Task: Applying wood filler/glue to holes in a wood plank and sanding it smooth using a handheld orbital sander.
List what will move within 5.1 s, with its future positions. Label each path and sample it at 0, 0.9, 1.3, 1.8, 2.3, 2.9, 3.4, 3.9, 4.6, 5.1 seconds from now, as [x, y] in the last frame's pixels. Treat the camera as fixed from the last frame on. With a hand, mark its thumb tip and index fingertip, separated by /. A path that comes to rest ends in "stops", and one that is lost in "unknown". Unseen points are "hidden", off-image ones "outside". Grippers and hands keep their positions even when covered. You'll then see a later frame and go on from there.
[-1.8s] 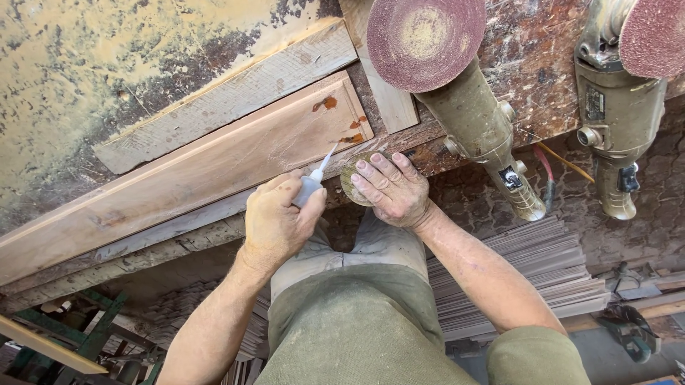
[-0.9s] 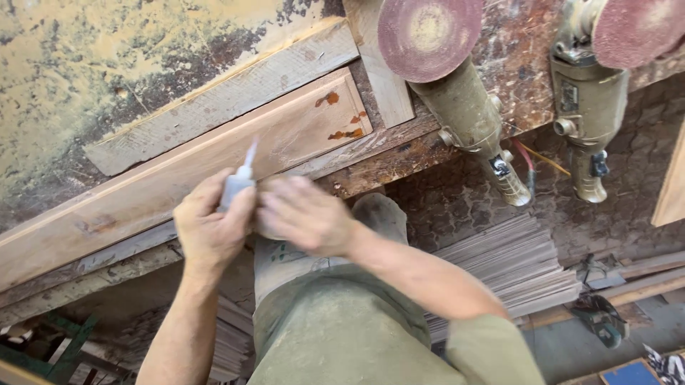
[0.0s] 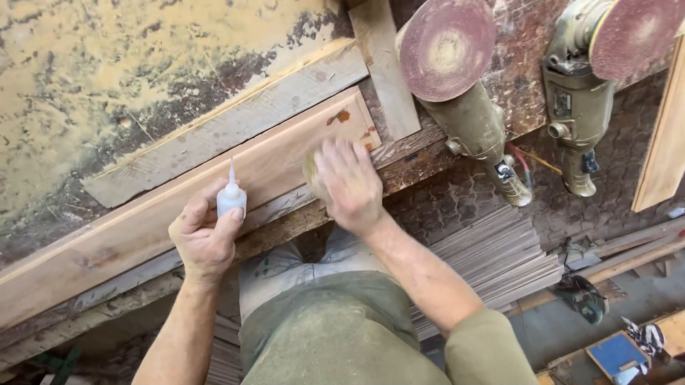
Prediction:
small white glue bottle: [231, 200] [230, 200] [299, 197] [328, 184] [335, 191] [310, 198] [221, 260] [86, 344] [35, 365] outside
round hand sanding pad: [326, 169] [326, 182] [366, 184] [407, 208] [438, 169] [416, 171] [349, 196] [197, 229] [198, 274] outside
left hand: [243, 207]/[223, 182] [245, 206]/[224, 183] [311, 197]/[290, 206] [344, 183]/[323, 190] [351, 191]/[331, 201] [324, 198]/[308, 207] [236, 257]/[226, 255] [100, 336]/[80, 330] [33, 362]/[41, 359] outside
right hand: [318, 173]/[313, 149] [333, 183]/[314, 165] [355, 188]/[347, 168] [397, 222]/[387, 199] [426, 178]/[419, 158] [406, 174]/[410, 152] [364, 186]/[349, 172] [142, 281]/[113, 272] [232, 256]/[207, 243] [41, 330]/[23, 334]

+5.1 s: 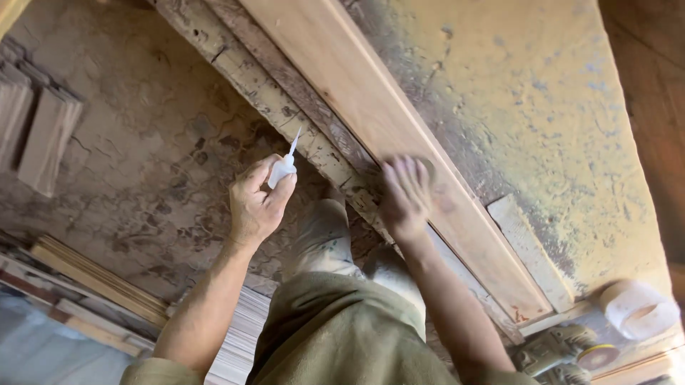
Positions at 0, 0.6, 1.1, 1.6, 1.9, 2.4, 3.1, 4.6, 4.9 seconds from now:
small white glue bottle: [283, 171] [301, 138] [321, 155] [386, 222] [408, 230] [422, 236] [430, 234] [418, 279] [399, 273]
round hand sanding pad: [410, 176] [404, 171] [424, 165] [497, 276] [480, 320] [545, 373] [526, 339] [507, 316] [474, 247]
left hand: [294, 174]/[287, 163] [312, 136]/[303, 137] [339, 166]/[332, 158] [398, 228]/[392, 218] [422, 236]/[401, 238] [426, 240]/[408, 250] [432, 237]/[416, 246] [426, 285]/[419, 275] [406, 278]/[399, 269]
right hand: [392, 185]/[383, 168] [388, 190]/[380, 174] [399, 191]/[389, 171] [472, 281]/[473, 265] [455, 315]/[456, 306] [515, 360]/[525, 353] [639, 315]/[641, 310] [489, 314]/[502, 299] [446, 246]/[455, 230]

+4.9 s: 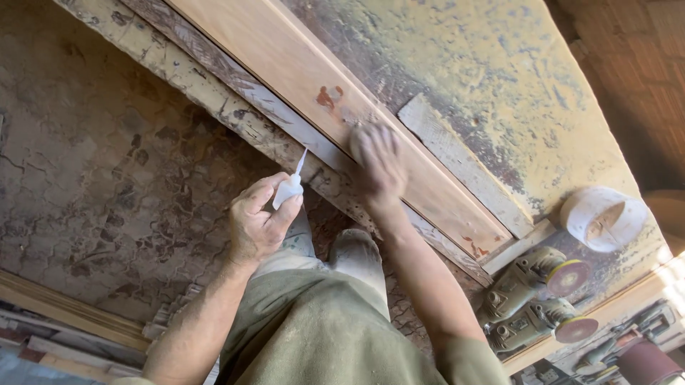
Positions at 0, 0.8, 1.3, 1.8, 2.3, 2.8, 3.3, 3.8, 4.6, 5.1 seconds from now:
small white glue bottle: [289, 190] [248, 111] [275, 121] [291, 128] [302, 140] [313, 142] [486, 293] [594, 318] [584, 290] [584, 290]
round hand sanding pad: [369, 142] [336, 120] [352, 129] [402, 174] [403, 173] [387, 169] [455, 313] [564, 337] [556, 338] [556, 338]
green power sander with yellow-rimmed disc: [529, 325] [529, 325] [529, 325] [529, 325] [529, 325] [529, 325] [529, 325] [529, 325] [531, 334] outside
left hand: [299, 195]/[290, 186] [261, 119]/[254, 105] [286, 129]/[279, 122] [306, 130]/[293, 134] [310, 144]/[297, 147] [317, 150]/[318, 127] [483, 304]/[496, 284] [597, 326]/[605, 312] [522, 355]/[533, 340] [311, 333]/[307, 327]
right hand: [351, 157]/[356, 135] [328, 139]/[320, 124] [343, 148]/[340, 134] [393, 192]/[390, 171] [394, 188]/[391, 169] [380, 187]/[375, 167] [456, 321]/[466, 314] [574, 347]/[577, 354] [512, 324]/[534, 324] outside/[405, 381]

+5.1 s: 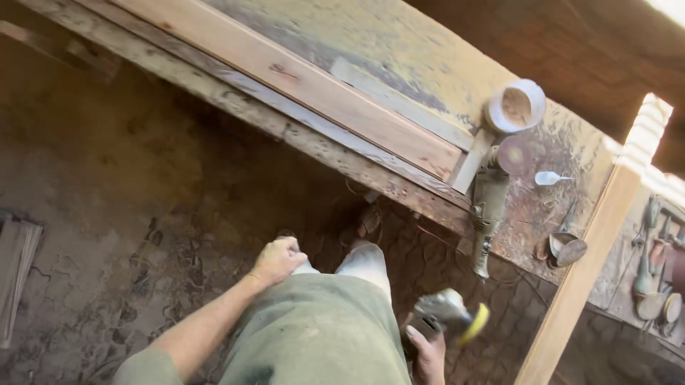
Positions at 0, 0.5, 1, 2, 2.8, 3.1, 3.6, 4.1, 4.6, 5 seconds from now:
green power sander with yellow-rimmed disc: [439, 315] [406, 239] [299, 172] [409, 155] [412, 169] [421, 178] [409, 176] [393, 172] [354, 152] [285, 115]
left hand: [301, 258]/[298, 259] [317, 307]/[338, 272] [260, 234]/[256, 228] [377, 195]/[368, 204] [384, 201]/[374, 218] [392, 209]/[382, 218] [382, 210]/[373, 217] [366, 212]/[359, 217] [324, 189]/[310, 197] [267, 154]/[261, 176]
right hand: [413, 333]/[419, 315] [371, 269]/[367, 226] [300, 168]/[303, 158] [406, 151]/[409, 150] [410, 172]/[413, 170] [416, 178]/[417, 177] [405, 178]/[409, 178] [391, 177]/[396, 176] [331, 149]/[338, 148] [266, 121]/[282, 122]

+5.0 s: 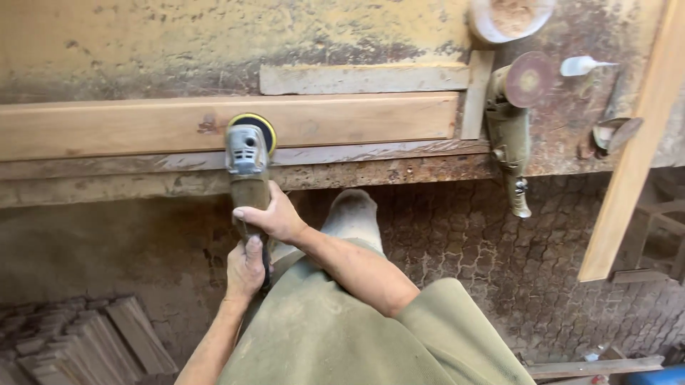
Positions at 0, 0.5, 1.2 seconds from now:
green power sander with yellow-rimmed disc: [249, 180] [412, 169] [127, 174]
left hand: [258, 237]/[266, 249] [391, 214]/[365, 212] [123, 235]/[142, 244]
right hand: [236, 212]/[251, 190] [396, 179]/[394, 167] [98, 205]/[108, 195]

